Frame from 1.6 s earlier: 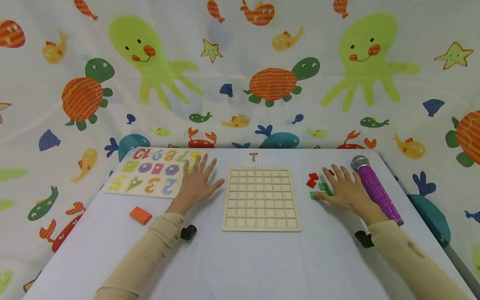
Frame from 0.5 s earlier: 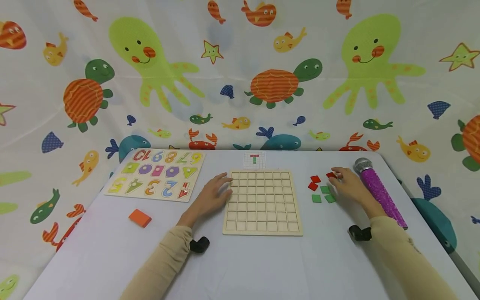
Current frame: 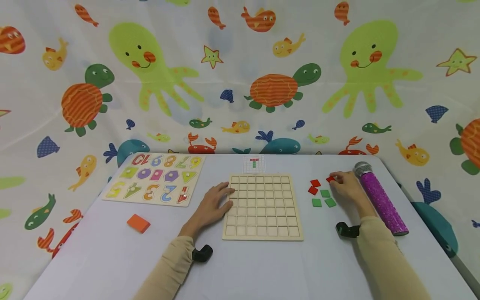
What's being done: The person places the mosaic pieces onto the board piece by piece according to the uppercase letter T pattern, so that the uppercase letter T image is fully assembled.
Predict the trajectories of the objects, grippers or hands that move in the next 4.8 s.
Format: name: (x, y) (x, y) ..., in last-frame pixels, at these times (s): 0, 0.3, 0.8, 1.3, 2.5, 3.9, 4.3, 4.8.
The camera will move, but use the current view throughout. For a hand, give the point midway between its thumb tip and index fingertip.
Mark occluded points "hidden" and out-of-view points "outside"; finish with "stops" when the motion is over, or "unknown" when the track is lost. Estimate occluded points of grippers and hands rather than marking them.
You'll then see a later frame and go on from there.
red square mosaic tile: (330, 179) (331, 179) (330, 176) (318, 175) (289, 175) (262, 179) (257, 182) (253, 186)
right hand: (328, 179) (329, 178) (331, 173) (319, 173) (290, 173) (262, 178) (256, 180) (252, 183)

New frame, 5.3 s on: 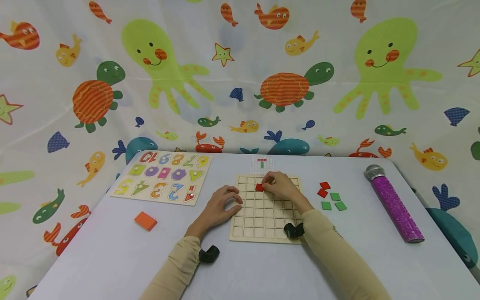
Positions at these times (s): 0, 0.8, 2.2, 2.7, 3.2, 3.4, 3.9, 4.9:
red square mosaic tile: (325, 185) (325, 185) (325, 185) (325, 185) (324, 184) (324, 184) (326, 181) (307, 174)
right hand: (258, 186) (258, 185) (305, 178) (319, 181) (322, 184) (322, 184) (323, 181) (305, 172)

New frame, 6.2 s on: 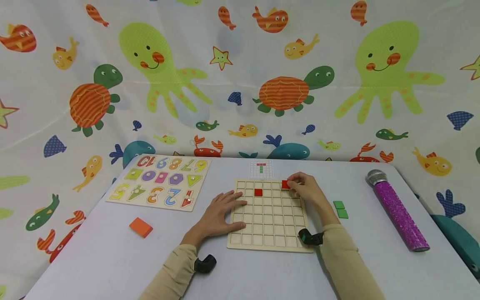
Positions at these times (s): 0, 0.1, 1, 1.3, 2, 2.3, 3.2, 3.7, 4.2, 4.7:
red square mosaic tile: (286, 184) (285, 184) (273, 189) (271, 190) (268, 192) (267, 193) (276, 193) stops
wooden grid mosaic board: (269, 214) (269, 214) (269, 214) (269, 214) (269, 214) (269, 214) (277, 216) stops
right hand: (285, 182) (284, 182) (273, 188) (270, 189) (267, 190) (266, 191) (287, 189) (320, 195) stops

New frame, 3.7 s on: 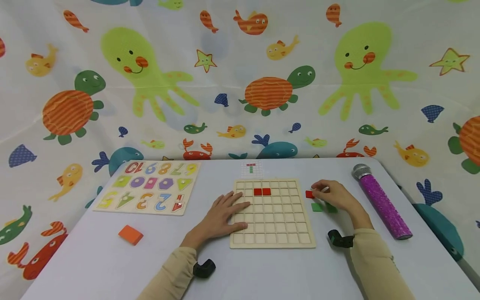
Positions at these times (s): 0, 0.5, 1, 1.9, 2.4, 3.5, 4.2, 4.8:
red square mosaic tile: (309, 194) (309, 194) (309, 191) (304, 186) (299, 187) (288, 185) (280, 188) (277, 190)
right hand: (308, 191) (308, 194) (309, 192) (305, 184) (300, 185) (288, 184) (281, 186) (277, 188)

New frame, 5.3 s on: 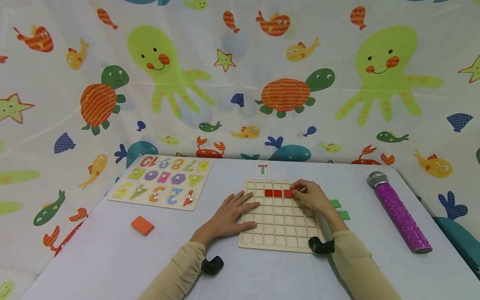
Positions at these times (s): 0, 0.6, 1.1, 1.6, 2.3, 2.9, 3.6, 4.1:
green square mosaic tile: (344, 215) (344, 215) (344, 215) (344, 215) (344, 215) (344, 214) (339, 213) (331, 205)
right hand: (288, 191) (287, 192) (299, 188) (318, 194) (341, 214) (342, 216) (339, 212) (331, 205)

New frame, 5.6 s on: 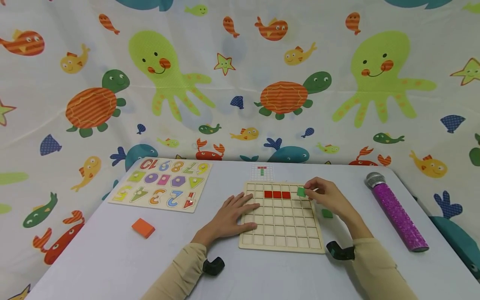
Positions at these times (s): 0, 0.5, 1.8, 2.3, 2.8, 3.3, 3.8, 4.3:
green square mosaic tile: (301, 192) (294, 193) (278, 201) stops
right hand: (301, 190) (293, 192) (278, 199) (278, 200) (288, 197) (301, 197) (315, 201) (321, 210)

